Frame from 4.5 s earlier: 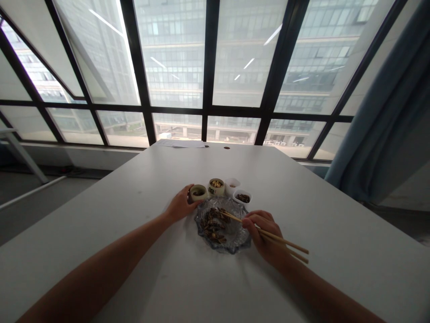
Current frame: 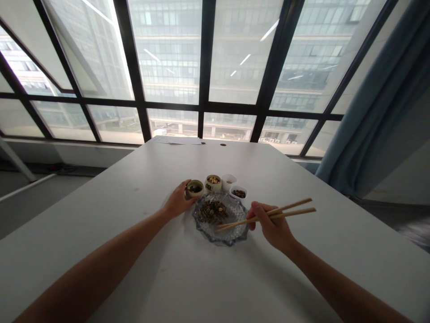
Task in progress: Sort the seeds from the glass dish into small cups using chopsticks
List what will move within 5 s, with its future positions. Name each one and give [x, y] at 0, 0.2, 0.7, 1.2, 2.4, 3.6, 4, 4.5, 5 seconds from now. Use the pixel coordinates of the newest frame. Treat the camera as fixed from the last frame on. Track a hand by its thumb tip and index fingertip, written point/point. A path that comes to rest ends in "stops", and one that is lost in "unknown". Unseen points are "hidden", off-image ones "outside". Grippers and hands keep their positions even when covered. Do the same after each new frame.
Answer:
pair of wooden chopsticks: [266, 216] [263, 216] [253, 225] [250, 227] [251, 228] [266, 203] [226, 191] [229, 193] [242, 192]
right hand: [251, 203]/[246, 220] [248, 203]/[244, 218] [236, 219]/[235, 222] [234, 222]/[233, 225] [235, 222]/[232, 223] [262, 194]/[251, 200] [213, 185]/[213, 192] [216, 188]/[214, 194] [229, 184]/[230, 197]

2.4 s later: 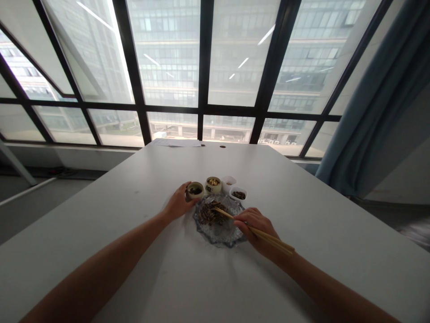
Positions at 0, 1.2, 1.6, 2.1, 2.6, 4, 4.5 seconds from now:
pair of wooden chopsticks: [251, 229] [266, 204] [226, 192] [229, 194] [242, 193] [250, 186] [276, 183]
right hand: [235, 223]/[233, 224] [261, 195]/[251, 201] [213, 187]/[213, 194] [216, 190]/[214, 196] [229, 186]/[230, 198] [246, 167]/[244, 186] [258, 173]/[255, 186]

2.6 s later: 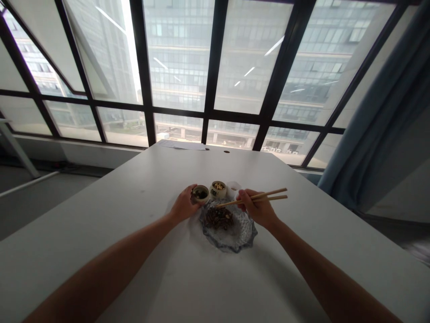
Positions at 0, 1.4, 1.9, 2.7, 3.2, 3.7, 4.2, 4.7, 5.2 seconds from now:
pair of wooden chopsticks: [251, 199] [258, 192] [285, 192] [255, 200] [260, 195] stops
right hand: [239, 191]/[238, 203] [255, 174]/[252, 192] [268, 181]/[263, 193] [239, 195]/[240, 206] [249, 184]/[249, 202] [250, 183]/[250, 200] [253, 182]/[251, 200] [254, 181]/[251, 200] [257, 179]/[253, 196]

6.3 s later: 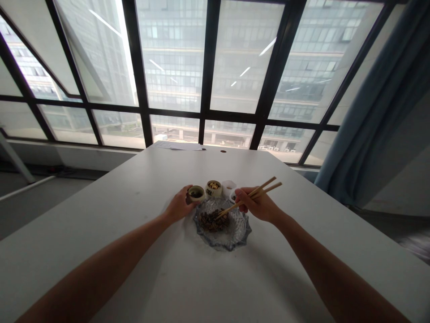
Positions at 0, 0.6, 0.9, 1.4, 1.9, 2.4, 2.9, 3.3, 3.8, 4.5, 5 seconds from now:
pair of wooden chopsticks: [249, 198] [255, 189] [258, 186] [231, 208] [258, 193] [247, 200] [251, 192] [253, 190] [241, 188] [244, 206] [247, 208]
right hand: [236, 190]/[237, 205] [252, 173]/[245, 190] [260, 170]/[249, 186] [217, 202]/[216, 206] [247, 180]/[241, 197] [231, 195]/[235, 209] [246, 177]/[242, 195] [246, 176]/[234, 190] [230, 179]/[226, 190] [228, 200]/[232, 213] [229, 207]/[236, 221]

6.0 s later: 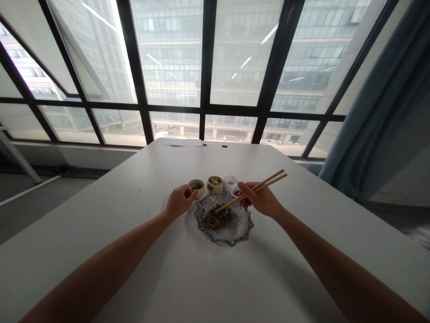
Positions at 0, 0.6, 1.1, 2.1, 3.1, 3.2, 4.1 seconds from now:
pair of wooden chopsticks: [251, 192] [255, 194] [248, 202] [254, 191] [280, 180] [287, 179] [251, 197]
left hand: [195, 191]/[190, 196] [205, 200]/[194, 207] [205, 200]/[194, 207] [203, 211]/[211, 201] stops
right hand: [238, 182]/[239, 197] [237, 186]/[241, 202] [229, 198]/[237, 212] [241, 180]/[240, 195] [268, 164]/[261, 180] [271, 164]/[266, 181] [232, 192]/[238, 207]

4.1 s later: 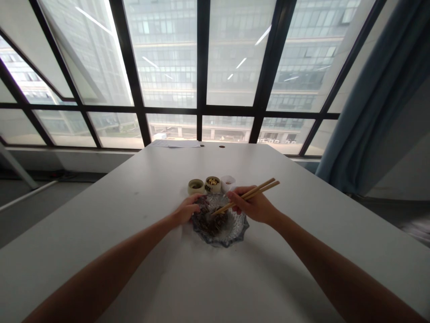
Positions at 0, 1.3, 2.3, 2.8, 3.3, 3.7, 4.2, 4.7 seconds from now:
pair of wooden chopsticks: [246, 196] [252, 193] [267, 185] [255, 190] [243, 198] [239, 201] [240, 202] [242, 197]
left hand: [199, 211]/[207, 199] [199, 211]/[207, 199] [200, 210]/[208, 199] [200, 210]/[208, 199] [200, 210]/[208, 200] [200, 210]/[207, 199] [201, 210]/[208, 199] [204, 203]/[208, 200]
right hand: [227, 192]/[233, 207] [236, 188]/[243, 202] [252, 176]/[252, 186] [241, 180]/[240, 195] [225, 197]/[233, 208] [220, 201]/[230, 212] [222, 200]/[229, 212] [227, 191]/[231, 204]

